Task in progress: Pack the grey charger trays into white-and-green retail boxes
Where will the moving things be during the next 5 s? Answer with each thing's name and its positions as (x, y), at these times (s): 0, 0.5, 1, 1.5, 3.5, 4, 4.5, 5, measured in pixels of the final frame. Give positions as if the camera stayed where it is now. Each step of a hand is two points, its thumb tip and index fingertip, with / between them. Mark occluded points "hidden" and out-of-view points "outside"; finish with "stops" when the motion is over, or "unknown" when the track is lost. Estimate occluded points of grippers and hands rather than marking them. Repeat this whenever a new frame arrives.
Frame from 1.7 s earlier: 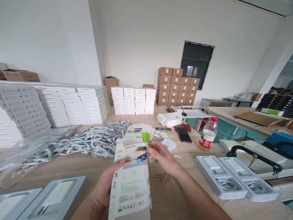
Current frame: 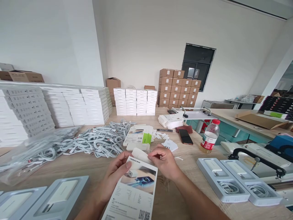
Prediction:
white-and-green retail box: (134, 193) (138, 193) (137, 192) (130, 189) (137, 150) (136, 151) (139, 148) (145, 152)
grey charger tray: (221, 179) (221, 179) (221, 179) (221, 179) (221, 179) (221, 179) (213, 178) (203, 189)
small white leaflet: (170, 145) (170, 145) (170, 145) (170, 145) hidden (166, 145) (212, 164) (207, 177)
left hand: (133, 160)/(134, 160) (135, 166)/(137, 161) (135, 162)/(137, 156) (129, 155)/(130, 153) (121, 152)/(122, 150) (120, 153)/(122, 154) (128, 154)/(129, 151) (133, 159)/(135, 153)
right hand: (149, 156)/(149, 157) (148, 159)/(149, 160) (148, 160)/(148, 164) (148, 158)/(143, 153) unknown

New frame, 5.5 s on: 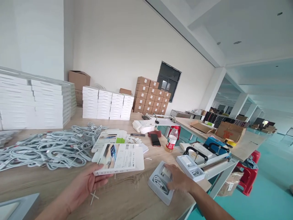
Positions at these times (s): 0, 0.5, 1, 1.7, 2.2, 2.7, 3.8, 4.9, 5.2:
white-and-green retail box: (119, 158) (128, 160) (119, 154) (125, 152) (117, 178) (109, 192) (111, 200) (109, 202) (108, 196)
grey charger tray: (163, 182) (152, 155) hidden hidden hidden hidden hidden hidden hidden
small white leaflet: (167, 174) (158, 151) hidden hidden hidden hidden hidden hidden hidden
left hand: (108, 165)/(109, 160) (119, 170)/(117, 162) (106, 161)/(106, 158) (106, 161)/(111, 152) (112, 161)/(105, 151) (110, 164)/(112, 157) (116, 170)/(116, 161) (115, 173)/(118, 167) (110, 167)/(111, 161)
right hand: (170, 186)/(165, 164) (156, 157)/(160, 145) (141, 143)/(140, 134) (139, 147)/(138, 139) (130, 153)/(131, 148) (127, 158)/(127, 154) (124, 168)/(124, 169) (123, 169)/(123, 172) (127, 163)/(124, 168)

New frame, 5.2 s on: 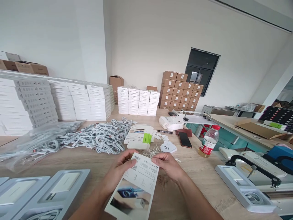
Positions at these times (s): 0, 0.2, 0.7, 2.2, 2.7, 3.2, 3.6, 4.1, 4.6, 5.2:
white-and-green retail box: (139, 135) (139, 135) (139, 135) (139, 135) (139, 135) (139, 135) (139, 135) (139, 135) (136, 140) (132, 179)
right hand: (152, 158)/(150, 162) (154, 155)/(148, 156) (157, 153)/(149, 155) unknown

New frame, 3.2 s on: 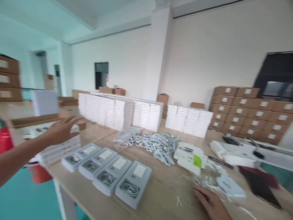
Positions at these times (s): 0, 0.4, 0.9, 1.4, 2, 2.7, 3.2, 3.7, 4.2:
white-and-green retail box: (190, 156) (190, 156) (190, 156) (190, 155) (192, 191) (187, 207) (186, 208) (193, 213) (197, 215)
left hand: (90, 126)/(85, 120) (190, 167)/(188, 166) (193, 188)/(193, 186) (177, 154)/(181, 167) (197, 182)/(202, 180) (196, 186)/(194, 182) (196, 189)/(197, 187) (201, 195)/(199, 191) (203, 196)/(204, 188)
right hand: (196, 191)/(193, 188) (199, 188)/(194, 186) (200, 172)/(195, 165) (201, 170)/(194, 167) (215, 177)/(208, 165) (208, 198)/(209, 197) (207, 201)/(210, 200) (209, 204)/(209, 209) (223, 178)/(220, 182)

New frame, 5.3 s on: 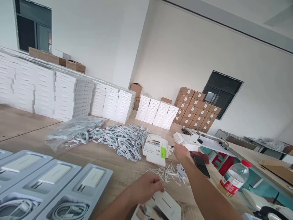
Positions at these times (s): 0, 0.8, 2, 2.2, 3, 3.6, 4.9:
white-and-green retail box: (157, 209) (158, 212) (151, 213) (151, 214) (156, 207) (154, 204) (157, 205)
small white hang tab: (173, 149) (163, 173) (162, 179) (163, 178) (161, 173) (160, 170) hidden
left hand: (165, 184)/(163, 195) (165, 172)/(160, 181) (158, 178)/(152, 183) (159, 177)/(154, 183) (158, 172)/(155, 172) (159, 166)/(156, 168) (164, 179)/(163, 175)
right hand: (173, 149)/(175, 149) (169, 179)/(164, 178) (177, 177)/(171, 178) (174, 173)/(168, 170) (170, 174)/(165, 174) (169, 176)/(164, 178) (169, 182)/(166, 169)

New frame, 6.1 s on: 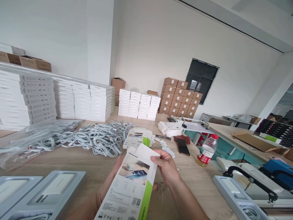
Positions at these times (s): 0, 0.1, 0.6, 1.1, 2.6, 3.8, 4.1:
white-and-green retail box: (130, 186) (128, 185) (131, 184) (132, 172) (132, 191) (127, 187) (125, 186)
left hand: (123, 152)/(144, 163) (123, 152)/(143, 162) (131, 158)/(142, 167) (131, 151)/(127, 146) (134, 166)/(139, 159) (129, 157)/(132, 151) (129, 156)/(132, 151)
right hand: (151, 156)/(150, 152) (151, 154)/(151, 150) (153, 153)/(152, 154) (144, 160)/(138, 165) (152, 155)/(153, 159) (152, 157)/(142, 155) (147, 163)/(138, 156)

